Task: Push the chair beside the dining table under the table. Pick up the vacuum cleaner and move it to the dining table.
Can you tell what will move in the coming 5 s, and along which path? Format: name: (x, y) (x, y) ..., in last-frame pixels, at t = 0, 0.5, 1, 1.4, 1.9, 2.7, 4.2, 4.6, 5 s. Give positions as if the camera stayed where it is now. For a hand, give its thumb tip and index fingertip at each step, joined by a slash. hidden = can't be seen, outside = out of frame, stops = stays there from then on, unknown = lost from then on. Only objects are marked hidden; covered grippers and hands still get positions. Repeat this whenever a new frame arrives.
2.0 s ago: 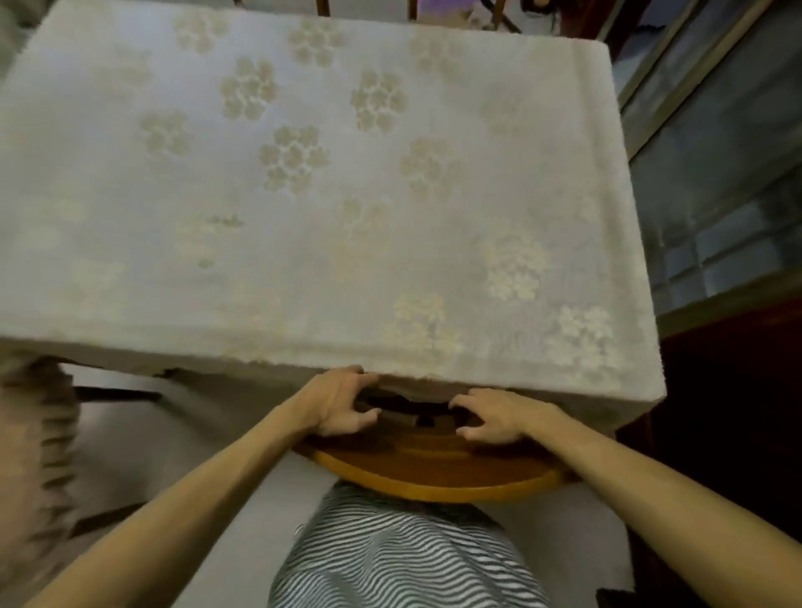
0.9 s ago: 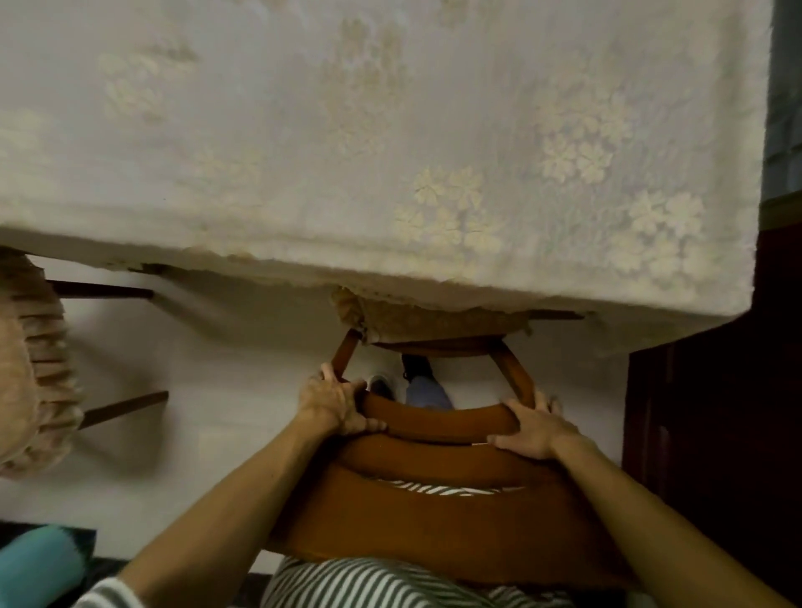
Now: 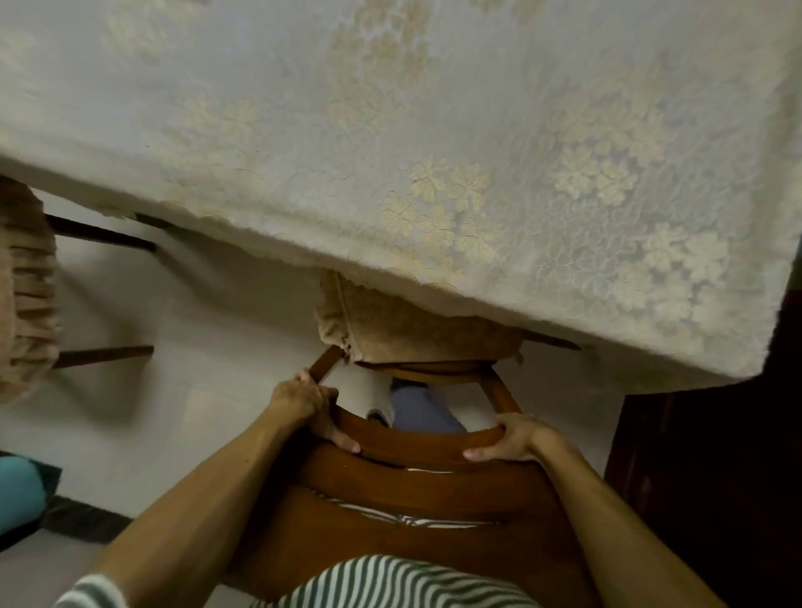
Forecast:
wooden chair with peach cushion: (414, 401) (428, 459) (448, 525) (479, 541) (507, 550) (518, 563) (429, 501) stops
left hand: (363, 450)/(333, 399) (406, 597)/(356, 538) outside outside outside outside outside outside outside
right hand: (461, 454)/(496, 420) (507, 562)/(524, 485) outside/(559, 603) outside outside outside outside outside outside

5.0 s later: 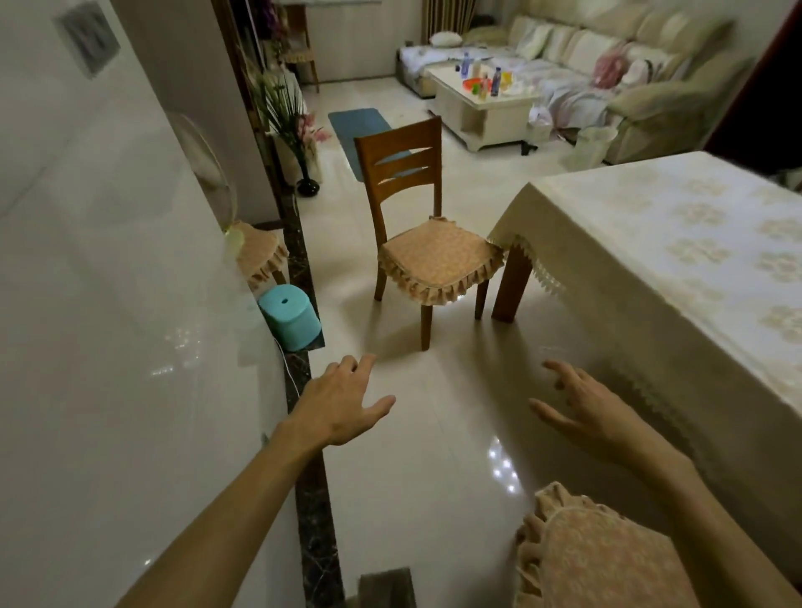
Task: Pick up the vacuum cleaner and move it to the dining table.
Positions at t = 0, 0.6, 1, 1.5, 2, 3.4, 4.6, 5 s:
left hand: (395, 390)/(375, 346) (331, 265)/(313, 231) (333, 184)/(317, 160) (301, 122)/(285, 105) (280, 75)/(268, 64) (327, 39)/(328, 33) (477, 23)/(486, 17) (528, 20)/(540, 16)
right hand: (528, 403)/(540, 357) (408, 261)/(427, 220) (394, 167)/(407, 153) (354, 112)/(359, 97) (320, 73)/(323, 57) (359, 38)/(369, 30) (493, 28)/(507, 24) (538, 30)/(553, 28)

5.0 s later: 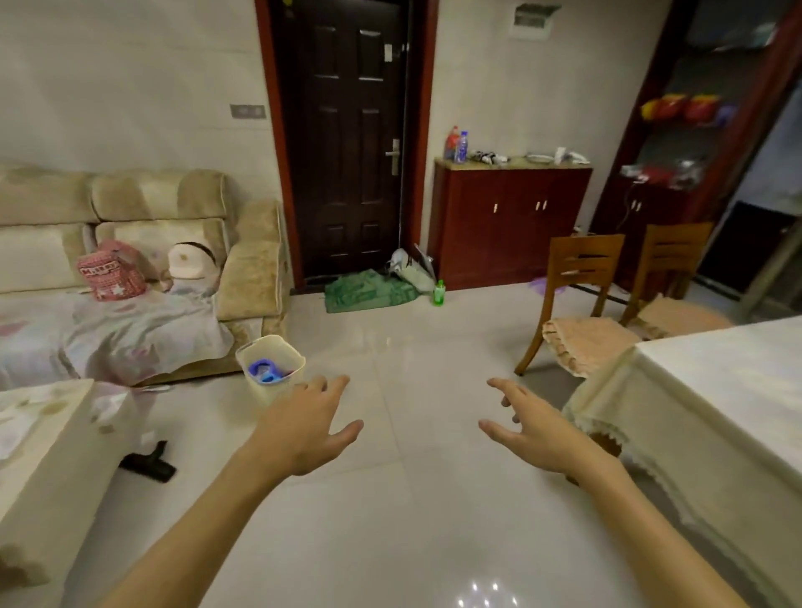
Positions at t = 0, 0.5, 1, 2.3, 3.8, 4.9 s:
left hand: (367, 411)/(353, 366) (445, 284)/(438, 264) (460, 237)/(456, 225) (504, 185)/(503, 180) (604, 182)/(605, 181) (623, 196)/(614, 202)
right hand: (479, 419)/(487, 376) (508, 292)/(519, 274) (506, 245)/(516, 235) (536, 186)/(545, 182) (625, 187)/(635, 186) (642, 205)/(643, 207)

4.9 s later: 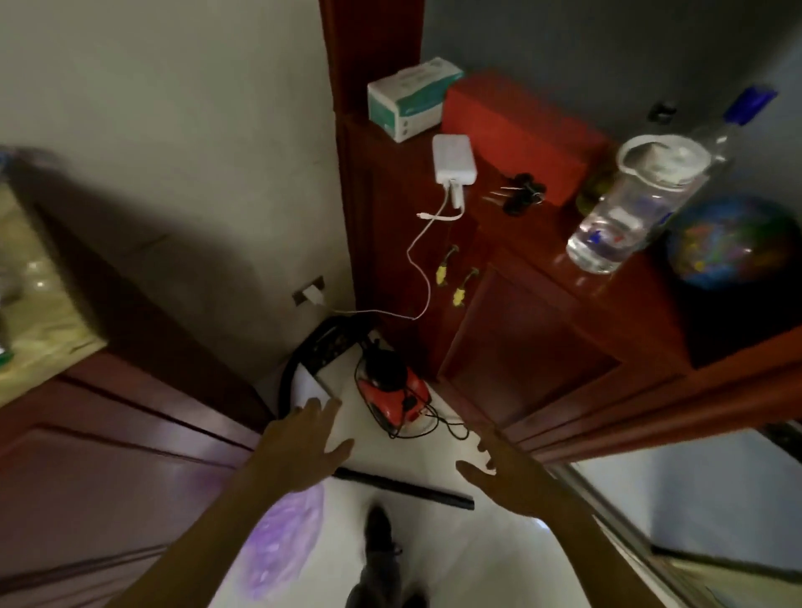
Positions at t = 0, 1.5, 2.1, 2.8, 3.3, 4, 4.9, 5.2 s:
red and black vacuum cleaner: (392, 386) (392, 386) (388, 387) (405, 422) (453, 440) outside hidden hidden
left hand: (355, 439)/(336, 406) (370, 458)/(343, 463) (367, 467)/(338, 475) (380, 471)/(335, 472) (443, 503)/(388, 518) outside unknown
right hand: (457, 465)/(465, 424) (392, 379)/(393, 358) (382, 373)/(381, 356) (395, 402)/(390, 380) (443, 421)/(430, 389) outside unknown

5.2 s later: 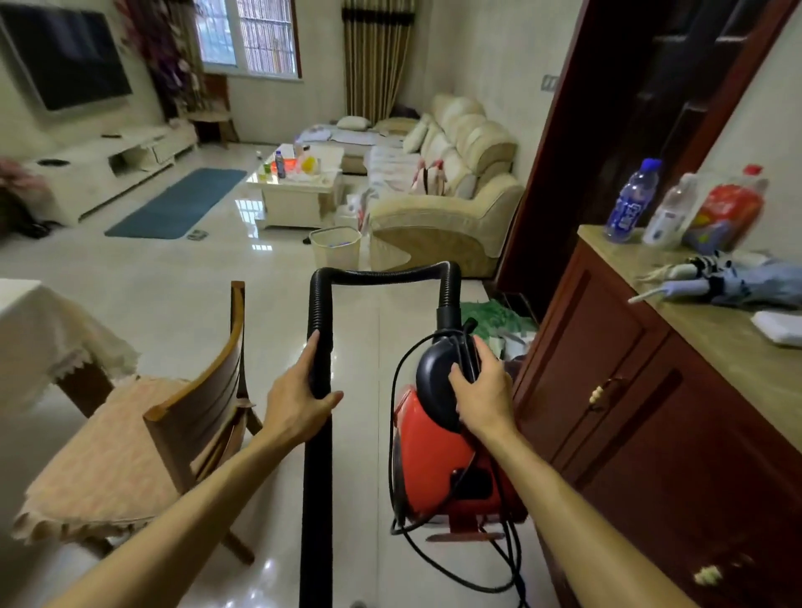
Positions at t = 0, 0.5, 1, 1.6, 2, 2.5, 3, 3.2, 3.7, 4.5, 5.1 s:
red and black vacuum cleaner: (451, 432) (440, 270) (428, 207) (374, 162) (319, 140) (252, 127) (170, 117) (130, 116) (61, 108) outside outside
left hand: (341, 392)/(313, 327) (363, 242)/(344, 200) (366, 198)/(349, 164) (319, 169)/(298, 144) (268, 150)/(245, 125) (198, 134)/(171, 111) (113, 125)/(79, 102) (73, 123)/(37, 99) (3, 112)/outside outside outside
right hand: (452, 366)/(461, 336) (449, 230)/(462, 210) (424, 180)/(431, 168) (367, 143)/(365, 138) (311, 128)/(307, 122) (239, 116)/(235, 108) (152, 109)/(145, 103) (113, 109)/(105, 101) (41, 100)/(32, 91) outside outside

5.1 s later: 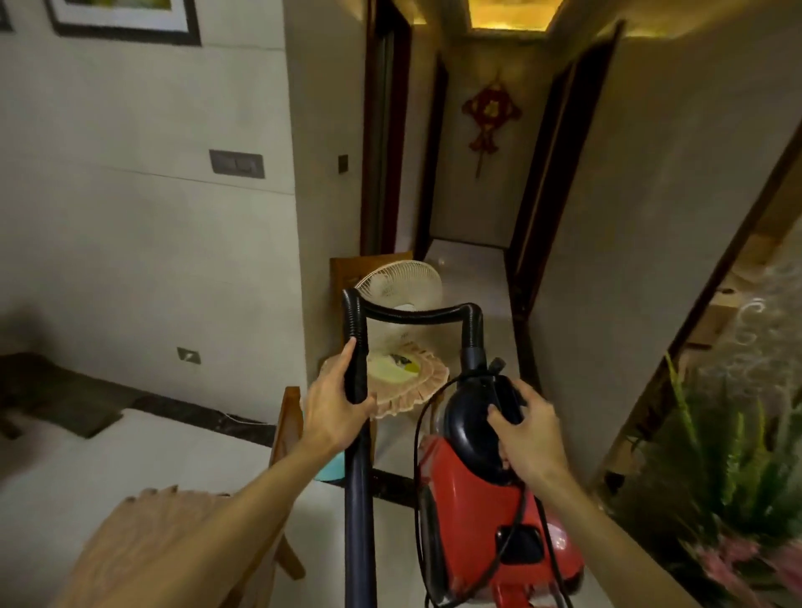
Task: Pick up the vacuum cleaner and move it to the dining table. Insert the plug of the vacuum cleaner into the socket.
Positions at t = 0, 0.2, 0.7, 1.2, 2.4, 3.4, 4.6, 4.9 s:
red and black vacuum cleaner: (491, 489) (465, 409) (393, 332) (326, 296) (79, 322) (8, 423) (17, 500) (14, 498)
left hand: (375, 395)/(351, 334) (367, 352)/(341, 307) (305, 311)/(272, 283) (251, 290)/(216, 271) (31, 359)/outside (20, 473)/outside (61, 533)/(41, 564) (47, 528)/(36, 562)
right hand: (492, 407)/(490, 380) (451, 353)/(451, 321) (374, 298)/(369, 273) (304, 272)/(296, 257) (57, 313)/(31, 300) outside outside (3, 495)/outside

